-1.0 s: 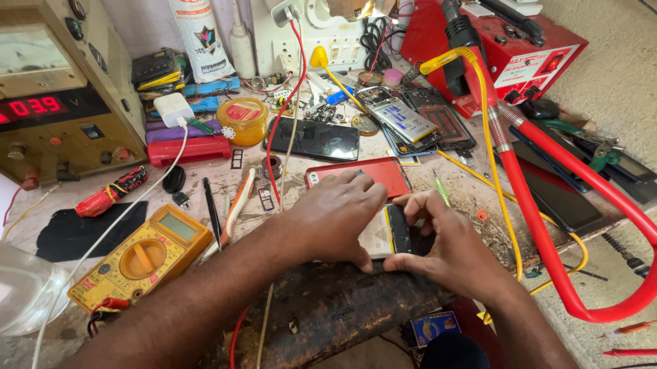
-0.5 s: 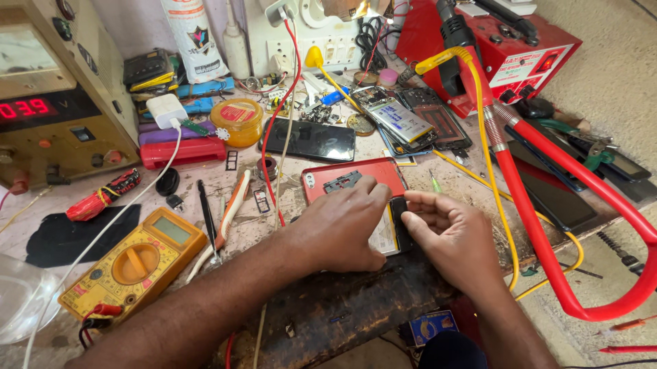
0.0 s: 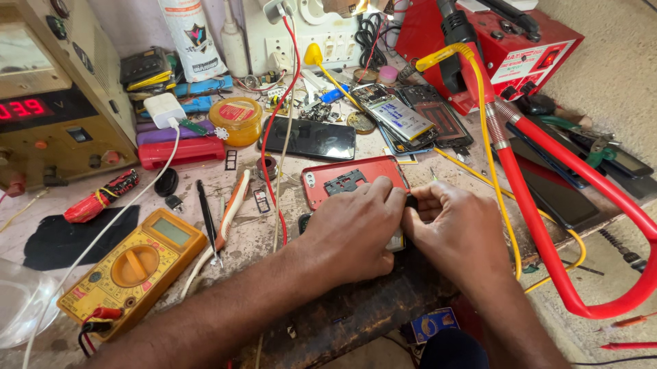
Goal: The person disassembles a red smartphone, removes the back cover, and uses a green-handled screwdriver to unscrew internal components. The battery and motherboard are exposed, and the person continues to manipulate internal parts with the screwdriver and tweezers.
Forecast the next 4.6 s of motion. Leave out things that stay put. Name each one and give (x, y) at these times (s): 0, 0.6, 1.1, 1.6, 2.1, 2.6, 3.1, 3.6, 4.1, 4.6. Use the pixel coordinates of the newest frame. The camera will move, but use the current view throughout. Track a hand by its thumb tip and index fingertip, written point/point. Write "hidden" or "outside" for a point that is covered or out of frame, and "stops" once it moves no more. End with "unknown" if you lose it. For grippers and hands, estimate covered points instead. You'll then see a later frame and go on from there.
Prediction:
black metal tweezers: (207, 219) (207, 219) (207, 219) (207, 219) (207, 219) (221, 186) (480, 243) (468, 304) (460, 305) (458, 306)
small black plastic speaker module: (410, 205) (414, 204) (406, 210) (398, 223) stops
left hand: (383, 255)/(388, 210) (383, 240)/(391, 202) (385, 245)/(383, 198) (396, 262)/(374, 202) (388, 246)/(385, 190) (383, 244)/(383, 197) (396, 261)/(376, 209) stops
right hand: (406, 209)/(413, 198) (405, 199)/(411, 191) (415, 204)/(410, 186) (404, 211)/(400, 196) (227, 209)/(233, 200) (222, 154)/(233, 113) (455, 241)/(489, 230) (431, 281)/(461, 277) (423, 278)/(443, 274) (422, 278)/(434, 273)

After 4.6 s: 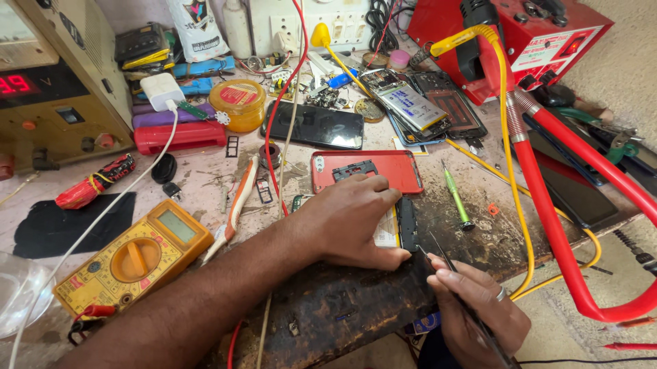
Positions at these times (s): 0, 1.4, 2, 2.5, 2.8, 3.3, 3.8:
black metal tweezers: (470, 307) (454, 283) (482, 240) (448, 219) (448, 207) (456, 205) (441, 206)
opened smartphone with exposed battery: (356, 223) (364, 237) stops
small black plastic speaker module: (408, 224) (415, 238) (358, 149) hidden hidden hidden hidden
yellow digital multimeter: (134, 259) (134, 259) (134, 259) (134, 259) (134, 259) (134, 259) (115, 304)
left hand: (401, 261)/(385, 204) (413, 235)/(417, 213) (366, 152)/(358, 149) (388, 183)/(400, 123) (418, 225)/(421, 119) (418, 219)/(411, 117) (383, 283)/(363, 165)
right hand: (432, 275)/(445, 272) (431, 265)/(437, 250) (434, 235)/(467, 210) (396, 249)/(429, 192) (391, 236)/(445, 165) (401, 219)/(464, 158) (414, 206)/(424, 175)

